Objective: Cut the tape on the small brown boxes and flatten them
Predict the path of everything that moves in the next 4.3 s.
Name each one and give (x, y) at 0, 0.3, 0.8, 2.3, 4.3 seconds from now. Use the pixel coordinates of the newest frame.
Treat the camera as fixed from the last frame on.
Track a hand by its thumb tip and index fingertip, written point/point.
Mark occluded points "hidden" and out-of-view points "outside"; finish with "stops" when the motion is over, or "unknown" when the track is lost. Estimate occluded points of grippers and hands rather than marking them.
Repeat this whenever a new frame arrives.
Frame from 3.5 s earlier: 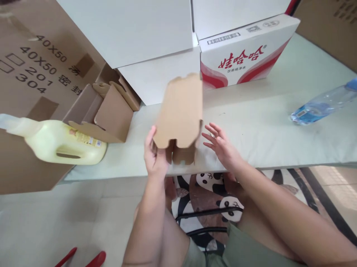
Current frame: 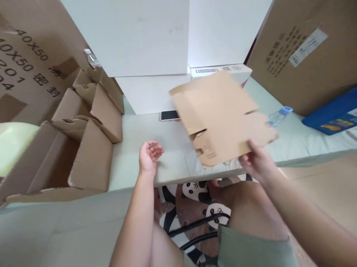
small brown cardboard box: (222, 119) (335, 67) (249, 86) (249, 86) hidden
small brown cardboard box: (62, 163) (62, 163) (62, 163) (174, 150) (187, 142)
left hand: (146, 142)/(155, 144) (148, 142)/(156, 145) (150, 140)/(156, 143) (127, 145)/(135, 133) (177, 149)/(174, 154)
right hand: (246, 138)/(245, 141) (352, 92)/outside (265, 99)/(272, 96) (187, 156)/(186, 142) (208, 146)/(198, 139)

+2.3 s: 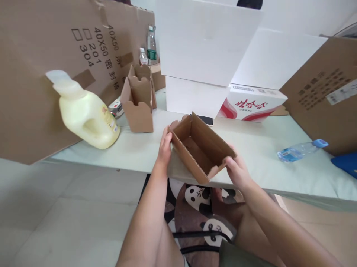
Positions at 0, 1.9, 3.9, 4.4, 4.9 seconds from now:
small brown cardboard box: (201, 148) (215, 145) (212, 160) (191, 155) (197, 140)
white utility knife: hidden hidden (244, 159) (228, 146) (234, 138)
left hand: (170, 131)/(174, 124) (204, 149)/(198, 153) (193, 142)/(191, 134) (170, 132)/(169, 128) (178, 131)/(185, 133)
right hand: (222, 155)/(218, 143) (241, 152)/(229, 144) (236, 153)/(231, 153) (216, 155)/(218, 149) (213, 163)/(214, 143)

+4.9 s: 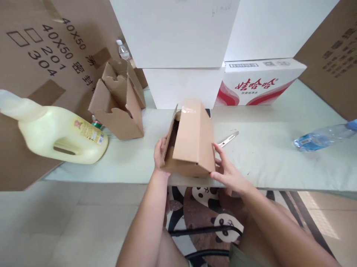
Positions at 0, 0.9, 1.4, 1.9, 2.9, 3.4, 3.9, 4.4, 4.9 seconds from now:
small brown cardboard box: (191, 141) (197, 138) (198, 139) (191, 155) (194, 141) hidden hidden hidden hidden
small brown cardboard box: (118, 111) (118, 111) (118, 111) (118, 111) (118, 111) (118, 111) (118, 111) (118, 111) (142, 129)
left hand: (162, 138)/(174, 136) (169, 145)/(171, 141) (175, 148)/(175, 148) (160, 146)/(158, 150) (149, 141)/(159, 135) (185, 148)/(195, 142) (173, 141)/(181, 139) (127, 147)/(131, 155) (100, 159)/(104, 159)
right hand: (208, 172)/(210, 143) (209, 161)/(212, 161) (231, 145)/(228, 152) (237, 146)/(231, 149) (237, 161)/(232, 160) unknown

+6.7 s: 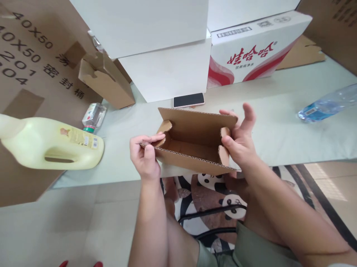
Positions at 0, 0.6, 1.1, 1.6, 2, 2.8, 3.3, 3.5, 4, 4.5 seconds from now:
left hand: (150, 143)/(150, 142) (151, 140)/(154, 137) (153, 135)/(153, 140) (158, 131)/(157, 131) (160, 132)/(158, 132) stops
right hand: (220, 135)/(229, 106) (214, 134)/(217, 119) (214, 132)/(217, 118) (214, 133)/(216, 122) (215, 132)/(216, 126) stops

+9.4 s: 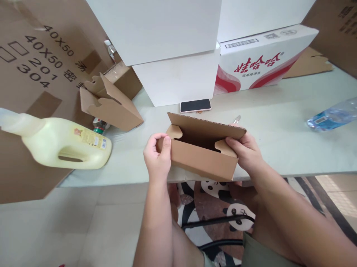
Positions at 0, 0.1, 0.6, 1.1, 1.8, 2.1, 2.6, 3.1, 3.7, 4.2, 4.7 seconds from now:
small brown cardboard box: (203, 147) (203, 147) (203, 148) (201, 152) (199, 157) (201, 155) stops
left hand: (168, 136)/(167, 138) (168, 136)/(168, 138) (168, 137)/(168, 138) (168, 137)/(168, 139) (169, 137)/(169, 135) (169, 136)/(174, 135) stops
right hand: (224, 137)/(222, 130) (224, 138)/(222, 131) (225, 139)/(224, 133) (238, 132)/(225, 131) (232, 163)/(215, 153) (228, 164)/(213, 155) (229, 159)/(215, 156) (229, 156)/(215, 156) stops

